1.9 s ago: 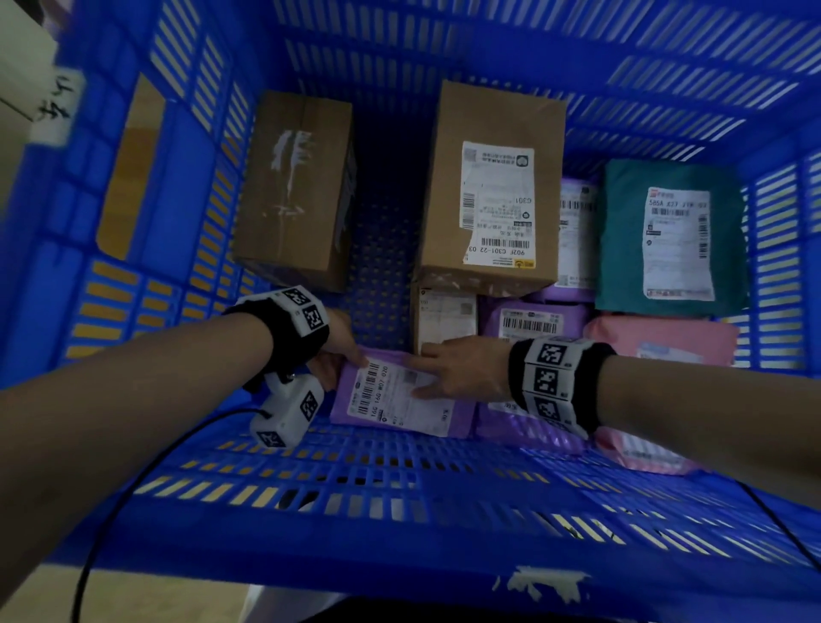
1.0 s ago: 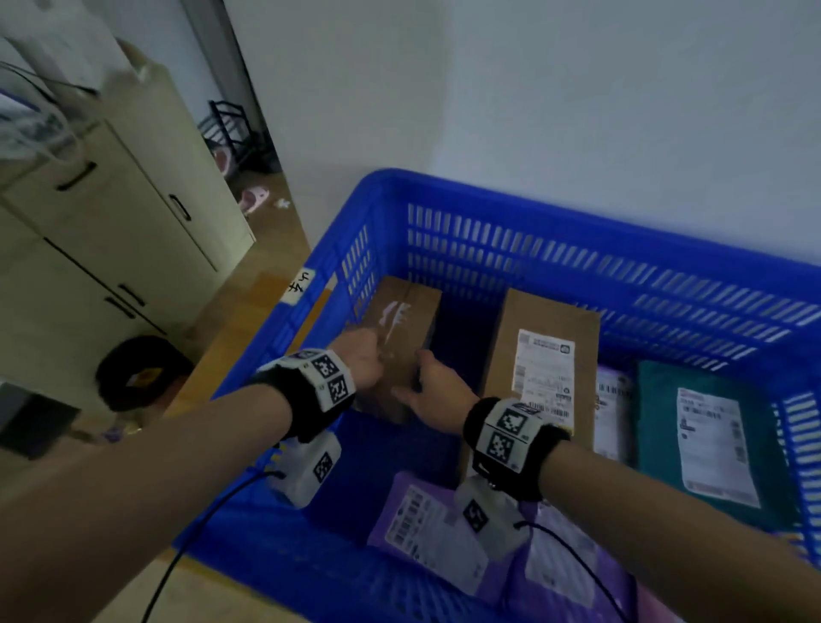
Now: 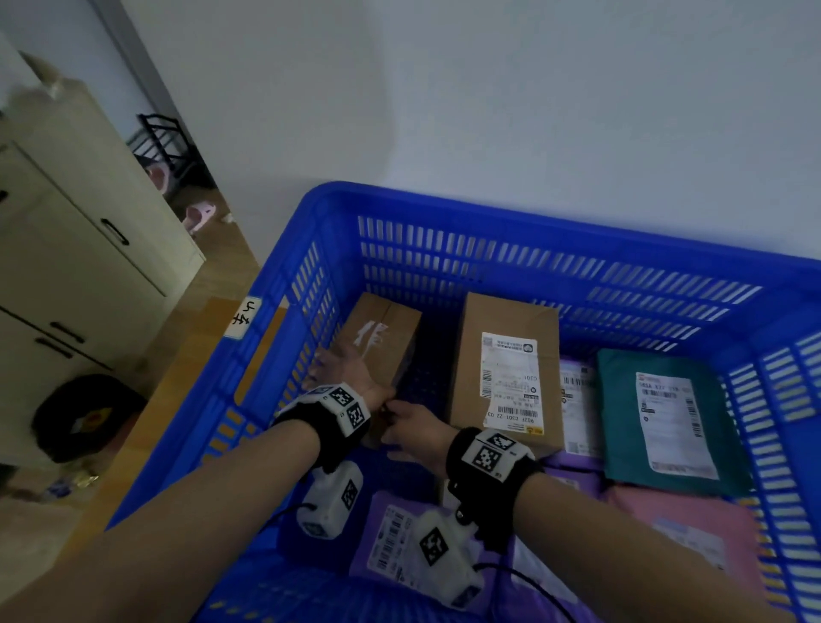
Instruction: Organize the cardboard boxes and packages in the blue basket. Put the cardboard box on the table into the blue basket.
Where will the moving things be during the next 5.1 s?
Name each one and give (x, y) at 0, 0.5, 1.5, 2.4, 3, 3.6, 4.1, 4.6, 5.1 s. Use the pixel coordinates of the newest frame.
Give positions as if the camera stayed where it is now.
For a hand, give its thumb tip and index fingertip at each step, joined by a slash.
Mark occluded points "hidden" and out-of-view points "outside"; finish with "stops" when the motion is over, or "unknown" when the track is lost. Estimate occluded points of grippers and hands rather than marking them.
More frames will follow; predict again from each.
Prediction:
taped brown cardboard box: (376, 347) (382, 347) (387, 368) (372, 384) (359, 449) stops
left hand: (396, 389)/(340, 342) (391, 362)/(332, 311) (336, 378)/(336, 360) (370, 356)/(372, 365) (605, 222)/(619, 207) outside outside outside outside
right hand: (381, 437)/(384, 403) (388, 374)/(413, 356) (395, 427)/(406, 403) (385, 400)/(375, 396) (674, 298)/(673, 283) outside outside outside outside

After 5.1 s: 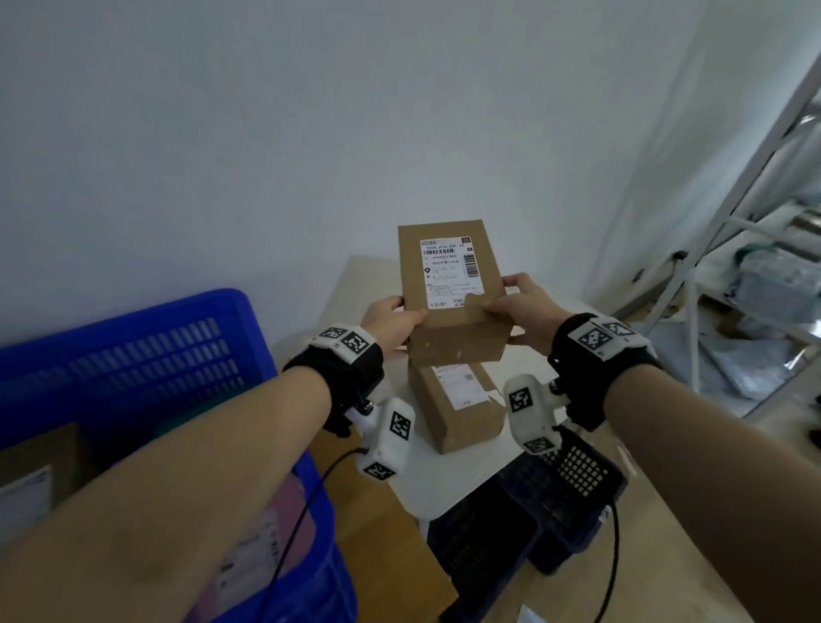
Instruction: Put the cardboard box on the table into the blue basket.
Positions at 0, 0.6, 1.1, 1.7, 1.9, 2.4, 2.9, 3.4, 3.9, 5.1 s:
cardboard box with torn white label: (452, 288) (40, 371) outside outside outside outside outside stops
cardboard box with QR code label: (457, 402) (457, 402) (457, 402) (457, 402) (457, 402) (457, 402) (457, 402) (457, 402) (457, 402) (458, 374)
left hand: (425, 313)/(425, 304) outside outside outside outside outside outside (62, 367)/(92, 334) (408, 305)/(406, 288) (448, 399)/(436, 396)
right hand: (485, 304)/(491, 285) (112, 414)/(180, 318) outside outside outside outside outside (161, 381)/(194, 339) (467, 328)/(472, 312) (486, 388)/(488, 382)

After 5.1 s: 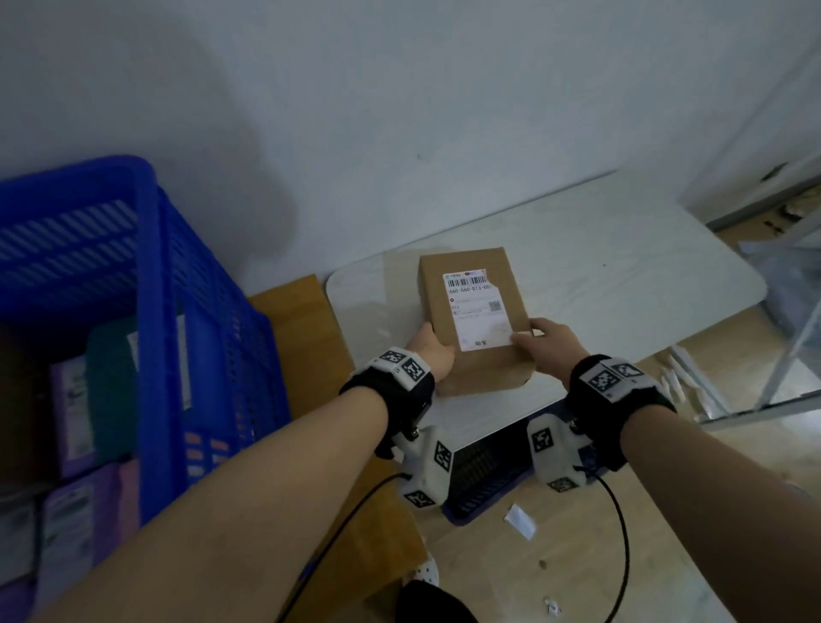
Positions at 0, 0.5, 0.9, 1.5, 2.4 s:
cardboard box with QR code label: (475, 317) (448, 249) outside outside outside
left hand: (457, 344)/(445, 334) (411, 297)/(405, 265) outside outside outside
right hand: (513, 335)/(520, 323) (520, 251)/(527, 223) (88, 237)/(166, 179) outside (34, 403)/(77, 347)

